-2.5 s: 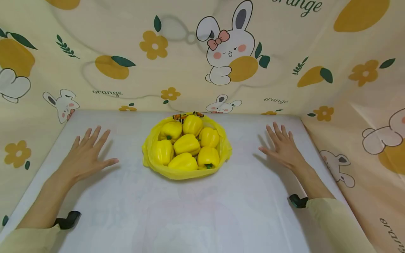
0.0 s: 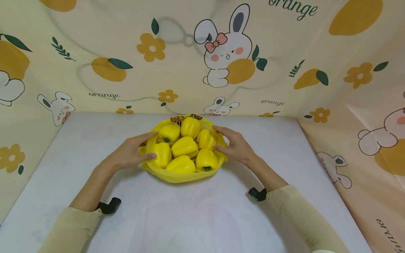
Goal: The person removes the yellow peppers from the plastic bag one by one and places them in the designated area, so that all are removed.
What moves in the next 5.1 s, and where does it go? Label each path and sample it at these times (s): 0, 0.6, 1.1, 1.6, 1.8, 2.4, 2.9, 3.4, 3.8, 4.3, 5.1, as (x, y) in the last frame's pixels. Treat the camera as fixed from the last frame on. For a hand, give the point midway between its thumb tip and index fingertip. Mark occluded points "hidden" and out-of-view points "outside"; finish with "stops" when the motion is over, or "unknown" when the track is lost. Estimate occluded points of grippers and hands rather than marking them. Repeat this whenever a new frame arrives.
yellow bell pepper: (206, 140) (206, 140) (204, 137) (205, 137) (205, 136) (211, 129) (221, 124) (232, 123) (239, 122) (243, 123) (246, 125)
right hand: (216, 137) (209, 138) (207, 134) (206, 134) (207, 134) (212, 126) (223, 122) (234, 120) (241, 119) (245, 120) (250, 123)

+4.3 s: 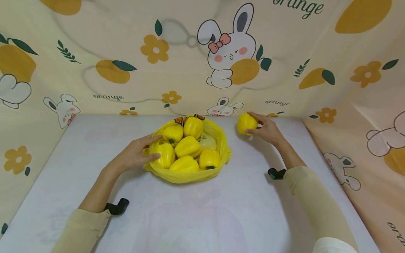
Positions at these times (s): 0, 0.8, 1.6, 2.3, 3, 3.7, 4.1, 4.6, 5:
yellow bell pepper: (209, 160) (209, 160) (209, 160) (209, 160) (209, 160) (209, 159) (209, 159) (216, 149) (225, 141)
right hand: (249, 121) (254, 124) (258, 118) (242, 130) (219, 147) (210, 158) (211, 157) (220, 145) (229, 138)

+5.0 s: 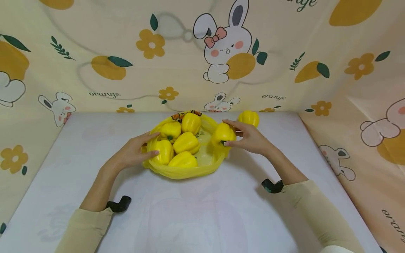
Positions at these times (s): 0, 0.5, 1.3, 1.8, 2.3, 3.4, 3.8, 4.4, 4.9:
yellow bell pepper: (223, 136) (238, 129) (264, 119) (271, 119) (269, 122) stops
right hand: (227, 133) (242, 125) (266, 115) (275, 115) (272, 120) (272, 112) (262, 110) (236, 112) (212, 116)

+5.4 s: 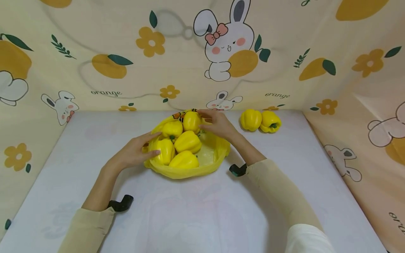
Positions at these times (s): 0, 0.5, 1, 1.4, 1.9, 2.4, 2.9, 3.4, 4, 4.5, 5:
yellow bell pepper: (192, 122) (192, 121) (193, 120) (197, 118) (205, 113) (219, 108) (236, 106) (255, 104) (275, 105) (287, 109) (286, 112)
right hand: (202, 118) (197, 120) (198, 119) (203, 116) (212, 112) (227, 107) (245, 104) (264, 103) (285, 102) (295, 106) (294, 109)

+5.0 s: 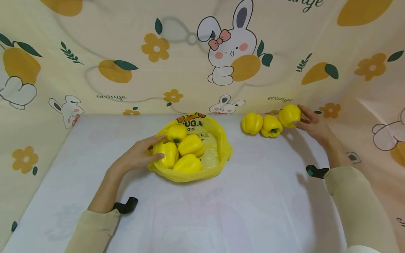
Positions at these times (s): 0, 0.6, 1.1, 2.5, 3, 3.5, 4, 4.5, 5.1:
yellow bell pepper: (289, 116) (285, 125) stops
right hand: (297, 113) (293, 122) (291, 122) (257, 122) (234, 127) (215, 133) (201, 137) (196, 142) (197, 144)

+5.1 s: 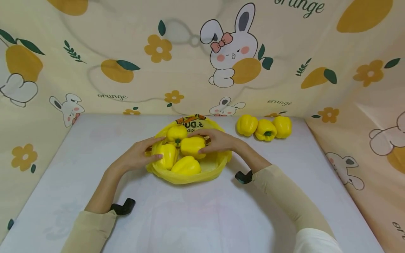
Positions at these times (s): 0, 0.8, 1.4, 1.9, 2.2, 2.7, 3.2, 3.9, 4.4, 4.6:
yellow bell pepper: (193, 146) (217, 136) (236, 138) (244, 145) (247, 146) stops
right hand: (196, 145) (222, 134) (240, 136) (248, 140) (251, 141) (253, 138) (253, 135) (241, 129) (221, 127) (213, 128)

